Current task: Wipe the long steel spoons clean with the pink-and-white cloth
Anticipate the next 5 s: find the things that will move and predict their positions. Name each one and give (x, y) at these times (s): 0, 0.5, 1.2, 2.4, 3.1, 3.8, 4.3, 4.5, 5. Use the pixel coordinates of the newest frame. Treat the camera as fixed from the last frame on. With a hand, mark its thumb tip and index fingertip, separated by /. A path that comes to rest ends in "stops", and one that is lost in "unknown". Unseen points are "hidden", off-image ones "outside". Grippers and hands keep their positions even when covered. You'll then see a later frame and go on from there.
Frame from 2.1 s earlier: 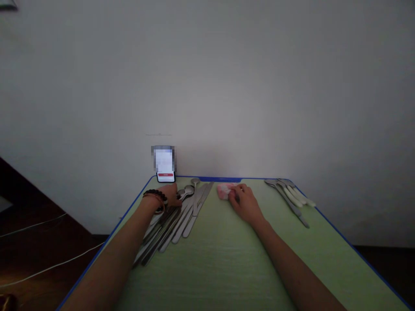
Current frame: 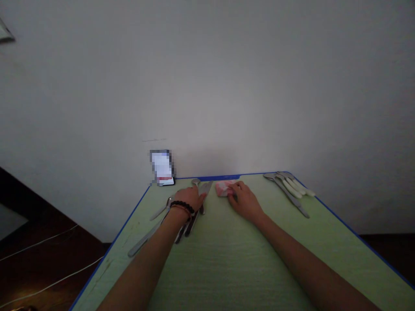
long steel spoon with round bowl: (197, 188) (202, 187) (224, 194) (229, 192) (234, 196) (233, 197) (233, 198) stops
pink-and-white cloth: (224, 188) (228, 187) hidden (245, 186) (244, 197) (249, 189) (243, 191) stops
left hand: (205, 193)/(196, 194) (203, 199)/(200, 193) (219, 201)/(220, 206) (225, 206)/(230, 206) (229, 216)/(235, 219) (226, 213)/(233, 216) (227, 214)/(234, 218) (228, 216)/(234, 220) (228, 213)/(233, 212)

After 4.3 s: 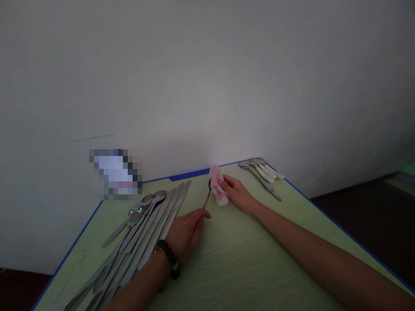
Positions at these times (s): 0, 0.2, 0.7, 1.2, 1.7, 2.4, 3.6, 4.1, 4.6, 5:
pink-and-white cloth: (218, 186) (218, 187) (218, 187) (221, 181) (216, 182) (223, 178) (221, 178) (220, 177) (216, 175) (221, 178)
left hand: (202, 217)/(211, 218) (203, 219)/(212, 221) (203, 215)/(209, 212) (204, 216)/(207, 197) (204, 217)/(208, 199) (206, 218)/(209, 202) stops
right hand: (218, 182)/(215, 182) (215, 185)/(216, 187) (218, 179)/(220, 194) (225, 173)/(219, 182) (217, 180)/(215, 183) (223, 176)/(220, 178) (220, 176)/(219, 185) (223, 179)/(219, 183) (223, 174)/(214, 171) (226, 171)/(220, 174)

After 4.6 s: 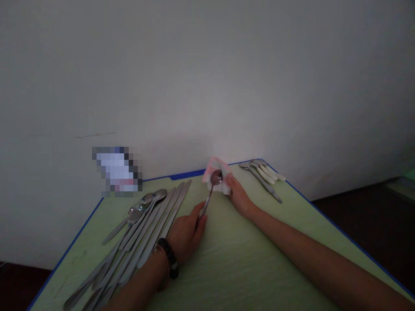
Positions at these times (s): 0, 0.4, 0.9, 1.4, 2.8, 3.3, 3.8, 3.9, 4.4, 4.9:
pink-and-white cloth: (217, 175) (222, 178) (221, 180) (221, 180) (221, 188) (219, 185) (222, 181) (223, 180) (220, 183) (221, 188)
left hand: (205, 216)/(207, 204) (206, 213)/(209, 204) (203, 207)/(207, 209) (201, 203)/(205, 206) (204, 209)/(207, 211) (203, 205)/(205, 207) (200, 203)/(200, 199) (200, 204)/(201, 199) (201, 206)/(202, 201) (203, 210)/(205, 204)
right hand: (224, 174)/(215, 171) (227, 172)/(221, 174) (229, 170)/(221, 170) (233, 166)/(220, 167) (226, 177)/(224, 180) (223, 173)/(221, 176) (228, 171)/(223, 172) (232, 169)/(224, 169) (222, 179)/(220, 171) (217, 186)/(224, 179)

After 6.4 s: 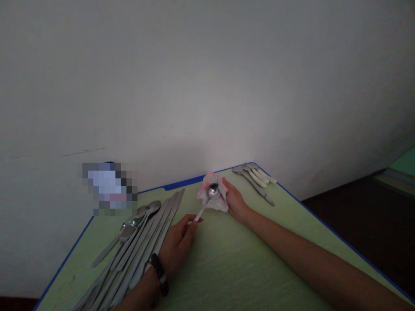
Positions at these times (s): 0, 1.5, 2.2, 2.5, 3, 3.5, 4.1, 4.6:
long steel spoon with round bowl: (206, 204) (201, 199) (208, 210) (209, 200) (209, 205) (209, 196) (209, 196) (211, 200)
left hand: (199, 219)/(201, 219) (195, 214)/(196, 208) (212, 254)/(216, 221) (211, 233)/(215, 227) (210, 239)/(214, 248) (209, 228)/(212, 227) (210, 242)/(218, 222) (213, 250)/(217, 221)
right hand: (221, 177)/(213, 181) (229, 171)/(214, 175) (222, 175)/(212, 178) (222, 176)/(213, 178) (222, 176)/(212, 178) (221, 176)/(213, 179) (213, 183)/(210, 179) (225, 174)/(217, 174)

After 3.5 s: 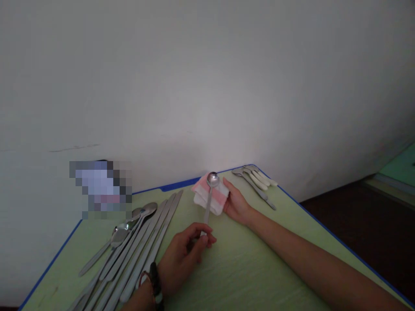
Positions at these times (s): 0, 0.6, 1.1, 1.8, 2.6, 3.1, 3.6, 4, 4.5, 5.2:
long steel spoon with round bowl: (209, 199) (209, 199) (211, 202) (211, 204) (208, 209) (211, 209) (212, 211) (208, 208) stops
left hand: (209, 234)/(213, 232) (211, 248)/(219, 227) (213, 257)/(217, 226) (214, 257)/(218, 226) (211, 251)/(218, 226) (211, 250)/(219, 226) unknown
right hand: (222, 178)/(213, 181) (214, 185)/(210, 181) (226, 176)/(218, 176) (215, 187)/(215, 182) (221, 178)/(212, 181) (227, 175)/(215, 177) (226, 177)/(217, 177) (216, 181)/(206, 186) (214, 185)/(210, 183) (212, 188)/(206, 184)

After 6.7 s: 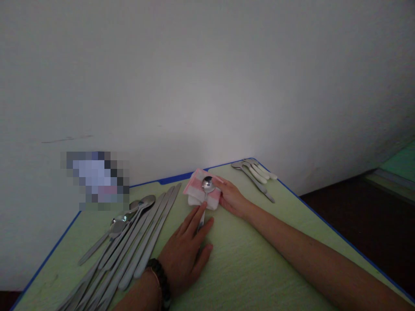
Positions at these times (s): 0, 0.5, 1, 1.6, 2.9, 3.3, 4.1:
long steel spoon with round bowl: (205, 200) (202, 196) (200, 193) (198, 191) (199, 192) stops
pink-and-white cloth: (203, 189) (202, 188) (199, 184) (200, 184) (202, 180) (198, 186) (204, 181)
left hand: (208, 243)/(215, 220) (210, 244)/(208, 210) (209, 240)/(204, 207) (205, 237)/(200, 204) (205, 240)/(203, 207) stops
right hand: (211, 179)/(205, 176) (211, 187)/(206, 181) (203, 181)/(201, 176) (213, 168)/(203, 171) (214, 166)/(203, 170) (201, 182)/(198, 178) (214, 168)/(204, 168)

